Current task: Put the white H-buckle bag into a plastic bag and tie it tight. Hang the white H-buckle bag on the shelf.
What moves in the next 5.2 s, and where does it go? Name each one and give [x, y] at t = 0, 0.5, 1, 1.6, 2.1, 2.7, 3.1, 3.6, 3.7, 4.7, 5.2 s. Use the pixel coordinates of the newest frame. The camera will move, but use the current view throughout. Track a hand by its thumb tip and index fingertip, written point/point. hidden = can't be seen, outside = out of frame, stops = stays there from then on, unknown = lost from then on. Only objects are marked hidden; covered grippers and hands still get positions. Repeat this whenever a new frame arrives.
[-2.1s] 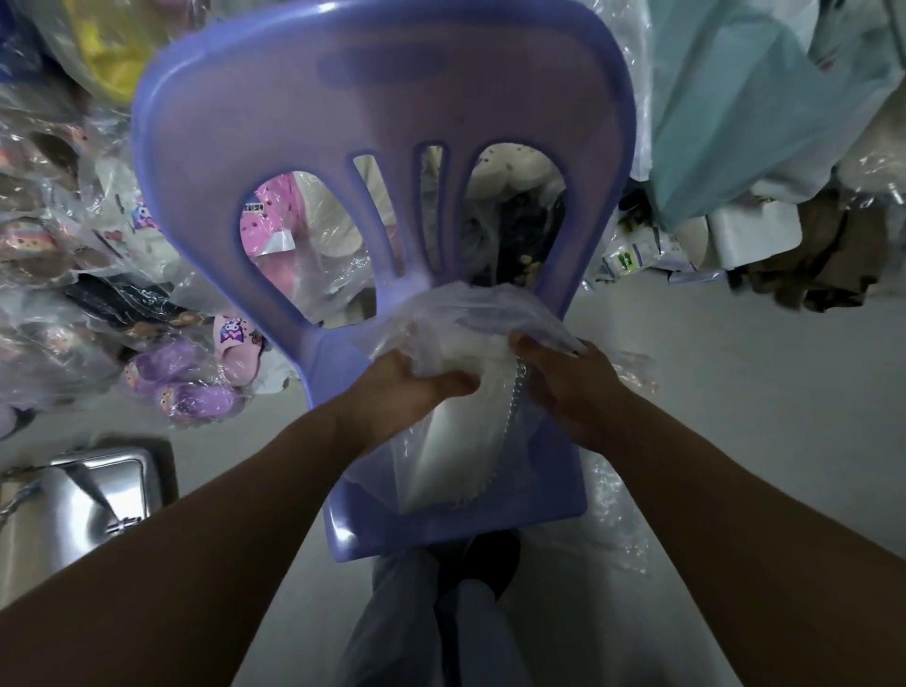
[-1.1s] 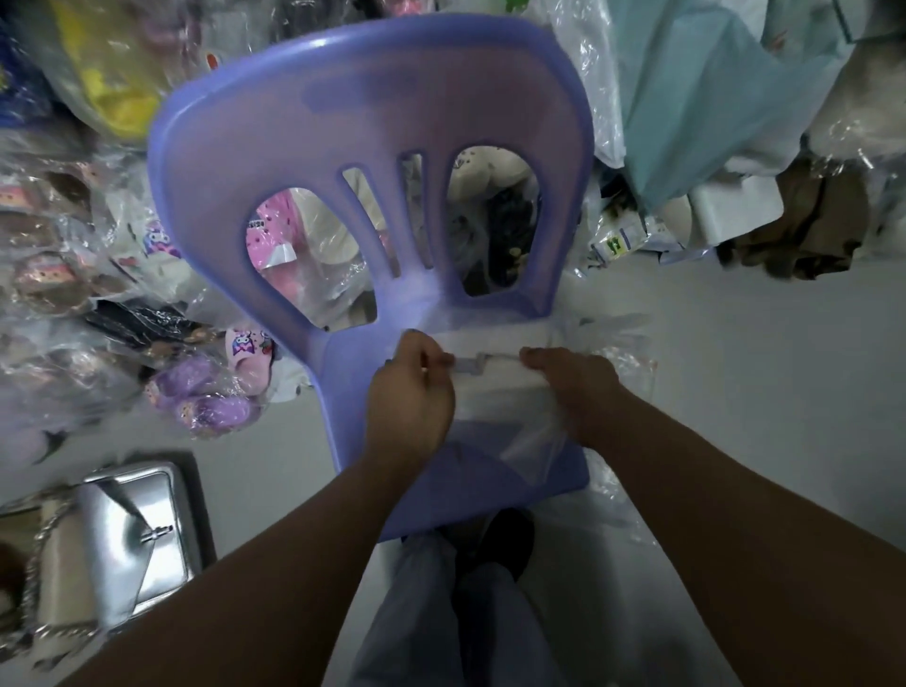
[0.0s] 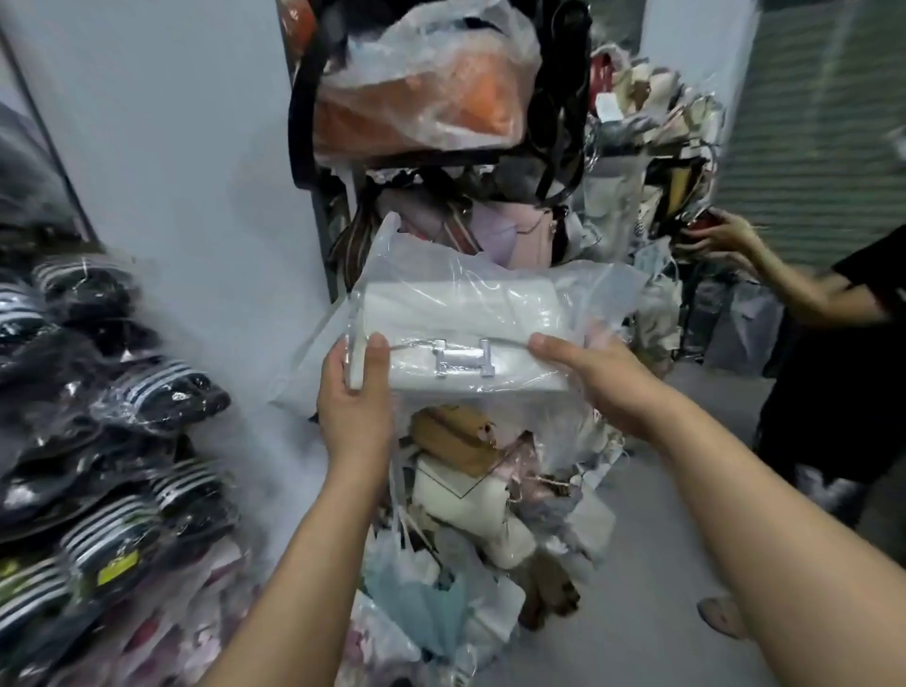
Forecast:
white H-buckle bag in clear plastic: [457, 337] [552, 312] [619, 336] [594, 317] [560, 305] [558, 308] [563, 306] [613, 296] [613, 296] hidden hidden
left hand: [376, 336]/[360, 330] [474, 314]/[458, 302] [564, 330]/[539, 337] [540, 308]/[530, 319] [522, 286]/[512, 304] [522, 297]/[507, 311] [528, 312]/[525, 315] [577, 343]/[560, 345] [572, 361]/[555, 363] unknown
right hand: [526, 340]/[533, 324] [633, 308]/[624, 303] [662, 324]/[647, 323] [631, 315]/[625, 310] [576, 304]/[581, 313] [559, 322]/[578, 320] [593, 303]/[592, 314] [609, 328]/[600, 309] [600, 349]/[583, 330] outside unknown

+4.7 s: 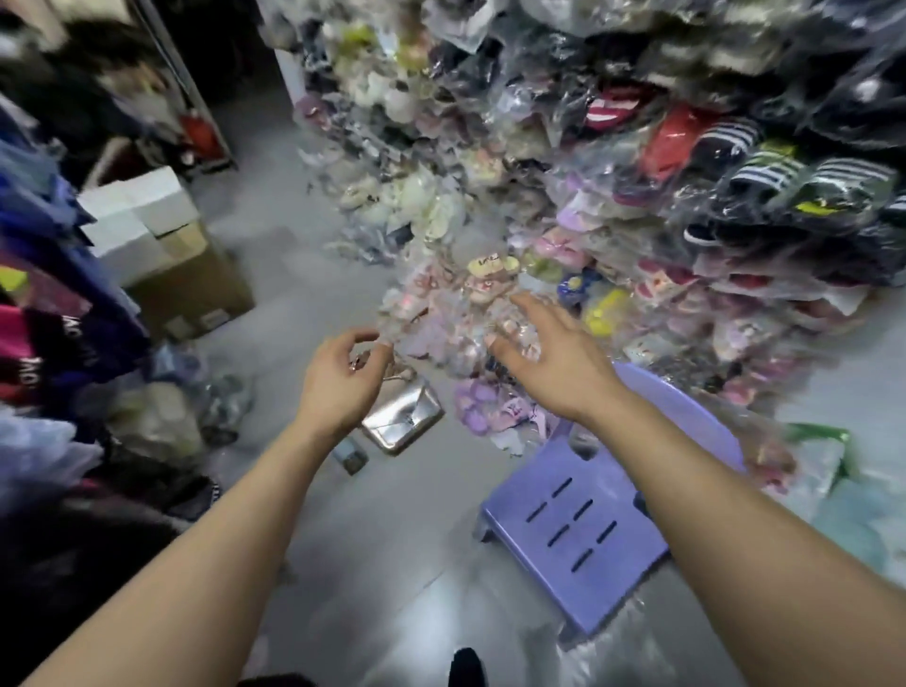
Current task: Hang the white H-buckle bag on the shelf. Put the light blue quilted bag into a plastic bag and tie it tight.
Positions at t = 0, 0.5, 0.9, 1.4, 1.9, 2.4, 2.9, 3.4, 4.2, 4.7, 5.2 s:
light blue quilted bag: [348, 455] [348, 455] [348, 455] [348, 455] [346, 447] [351, 449] [360, 422] [427, 406] [534, 483] [573, 548] [558, 543]
left hand: [386, 338]/[381, 333] [278, 318]/[279, 324] [273, 342]/[276, 348] [313, 434]/[319, 438] [309, 463]/[315, 467] [312, 447]/[316, 446] [356, 410]/[336, 376] [382, 345]/[380, 345] [500, 405]/[498, 404] [566, 480]/[561, 479] [563, 481]/[554, 483]
right hand: [493, 337]/[514, 292] [339, 291]/[354, 265] [306, 342]/[316, 327] [332, 425]/[343, 411] [323, 455]/[343, 435] [329, 440]/[344, 425] [337, 387]/[340, 397] [424, 341]/[434, 366] [558, 430]/[562, 444] [624, 534]/[629, 534] [610, 531]/[619, 529]

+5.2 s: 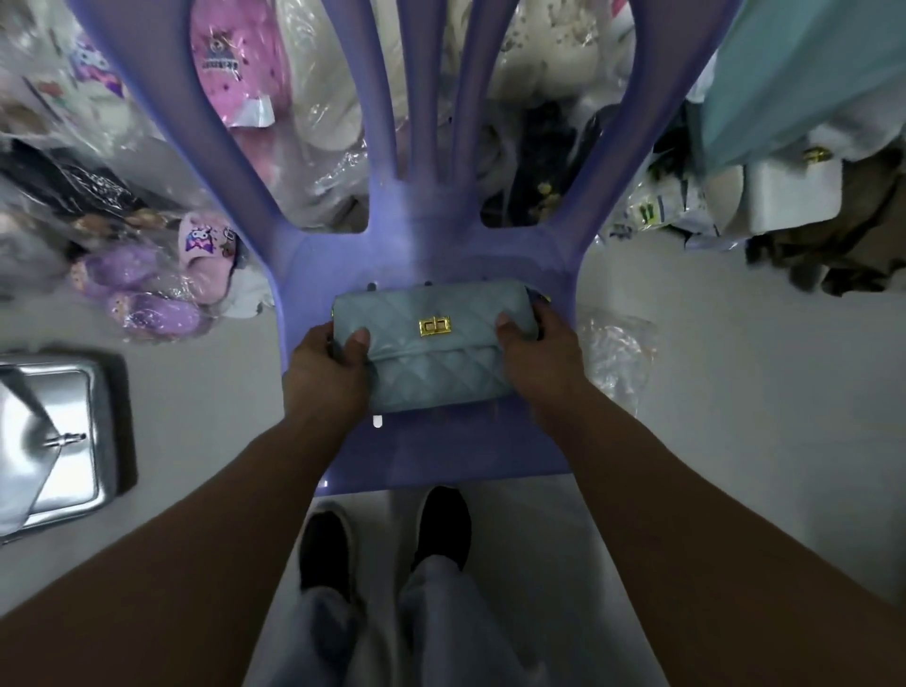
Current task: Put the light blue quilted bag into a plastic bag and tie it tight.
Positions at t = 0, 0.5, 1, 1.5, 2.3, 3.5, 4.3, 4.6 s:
clear plastic bag: [609, 375] [609, 375] [609, 375] [609, 375] [619, 402] [758, 323] [346, 319] [324, 349]
left hand: [363, 322]/[354, 331] [432, 348]/[405, 335] [668, 435]/[670, 442] [603, 441]/[604, 443] [593, 437]/[598, 449] [689, 370]/[693, 336] [264, 313]/[196, 322] [249, 345]/[167, 350]
right hand: [499, 312]/[509, 296] [605, 388]/[615, 376] [705, 450]/[700, 450] [632, 433]/[636, 428] [647, 446]/[643, 440] [777, 428]/[750, 439] [480, 347]/[509, 318] [447, 359]/[458, 357]

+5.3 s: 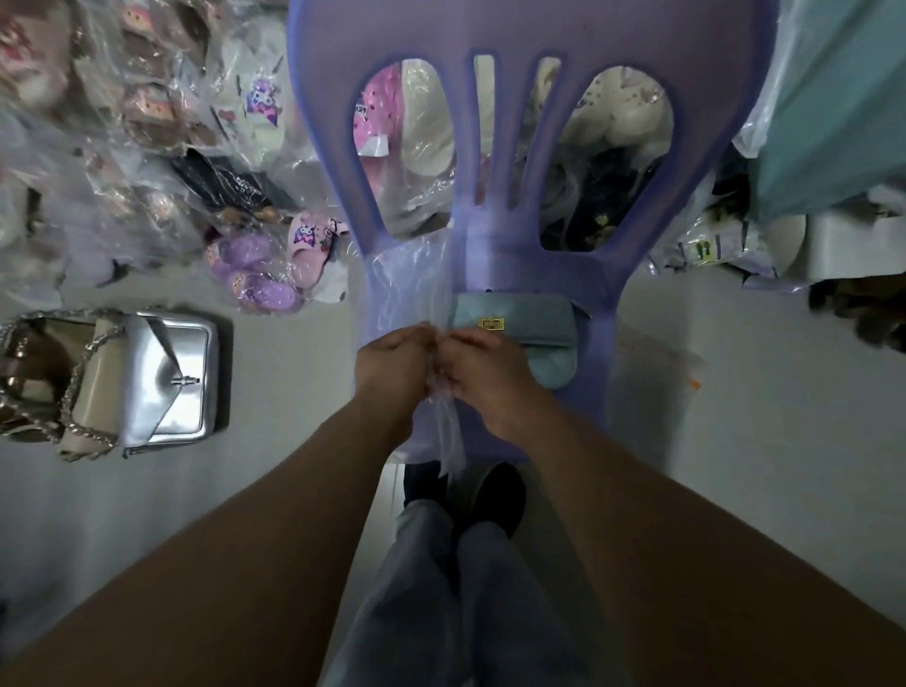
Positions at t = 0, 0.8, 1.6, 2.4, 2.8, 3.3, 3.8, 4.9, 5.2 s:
light blue quilted bag: [510, 337] [510, 337] [493, 289] [475, 323] [469, 312] [430, 308] [440, 313] [458, 319] [471, 320]
clear plastic bag: [418, 319] [342, 317] [364, 330] [402, 272] [406, 264] [384, 262] [390, 264] [405, 268] [419, 251]
left hand: [431, 330]/[440, 334] [230, 301]/[232, 280] [285, 319]/[290, 324] [430, 344]/[452, 317] [388, 288]/[389, 278] [353, 268]/[409, 287] [369, 319]/[390, 290] [345, 276]/[399, 310] [392, 312]/[408, 326]
right hand: [435, 354]/[425, 348] [450, 297]/[447, 306] [446, 298]/[516, 206] [428, 334]/[475, 271] [421, 319]/[483, 235] [384, 333]/[450, 248] [498, 234]/[482, 277] [518, 321]/[501, 322] [521, 319]/[515, 310]

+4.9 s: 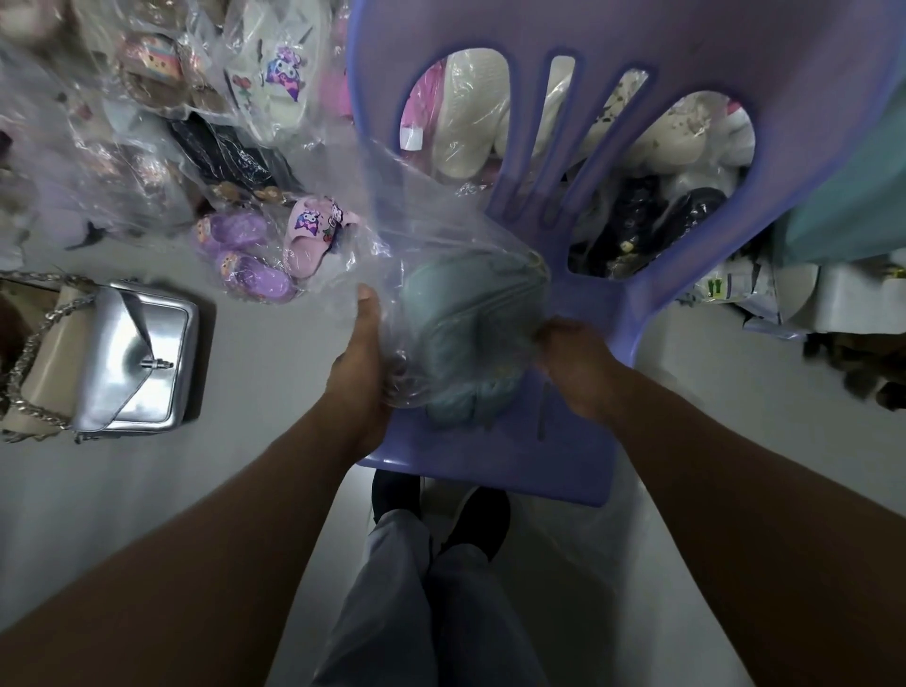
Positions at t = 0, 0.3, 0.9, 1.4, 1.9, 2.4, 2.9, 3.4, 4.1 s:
light blue quilted bag: [470, 333] [484, 335] [478, 330] [494, 326] [463, 338] [486, 340] [504, 306] [524, 312] [513, 312]
clear plastic bag: [432, 276] [450, 260] [450, 275] [486, 312] [450, 311] [486, 336] [509, 289] [531, 300] [516, 287]
left hand: [370, 279]/[417, 320] [413, 323]/[426, 339] [412, 361]/[426, 349] [467, 375]/[460, 360] [449, 316]/[443, 327] [442, 298]/[474, 347] [435, 267]/[458, 317] [459, 391]/[458, 403] [544, 224]/[483, 90]
right hand: [541, 345]/[521, 343] [545, 344]/[538, 332] [550, 280]/[532, 286] [537, 360]/[522, 346] [487, 327]/[495, 322] [541, 289]/[522, 316] [629, 202]/[589, 236] [667, 197]/[613, 213] [537, 115]/[506, 142]

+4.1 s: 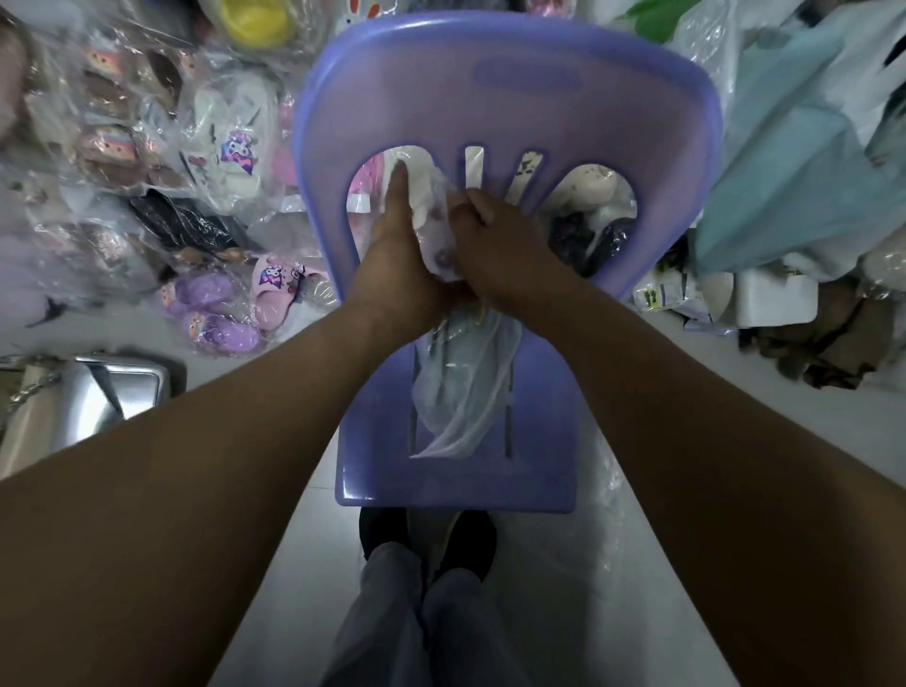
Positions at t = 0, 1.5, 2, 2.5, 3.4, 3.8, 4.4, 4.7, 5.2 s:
light blue quilted bag: [460, 354] [461, 340] [468, 353] [494, 344] [420, 339] [434, 302] [428, 294] [425, 292] [419, 291]
clear plastic bag: [460, 333] [452, 297] [424, 299] [488, 336] [419, 316] [420, 272] stops
left hand: [476, 279]/[412, 174] [432, 255]/[281, 217] [520, 303]/[514, 276] [531, 278]/[520, 276] [345, 358]/[312, 345] [302, 336]/[298, 309] [266, 318]/[275, 310] [251, 308]/[258, 310] [225, 305]/[244, 304]
right hand: [456, 196]/[435, 217] [541, 282]/[530, 273] [525, 295]/[529, 283] [584, 262]/[583, 248] [482, 253]/[483, 202] [291, 325]/[280, 295] [252, 286]/[242, 286] [260, 283]/[259, 291] [266, 295]/[267, 295]

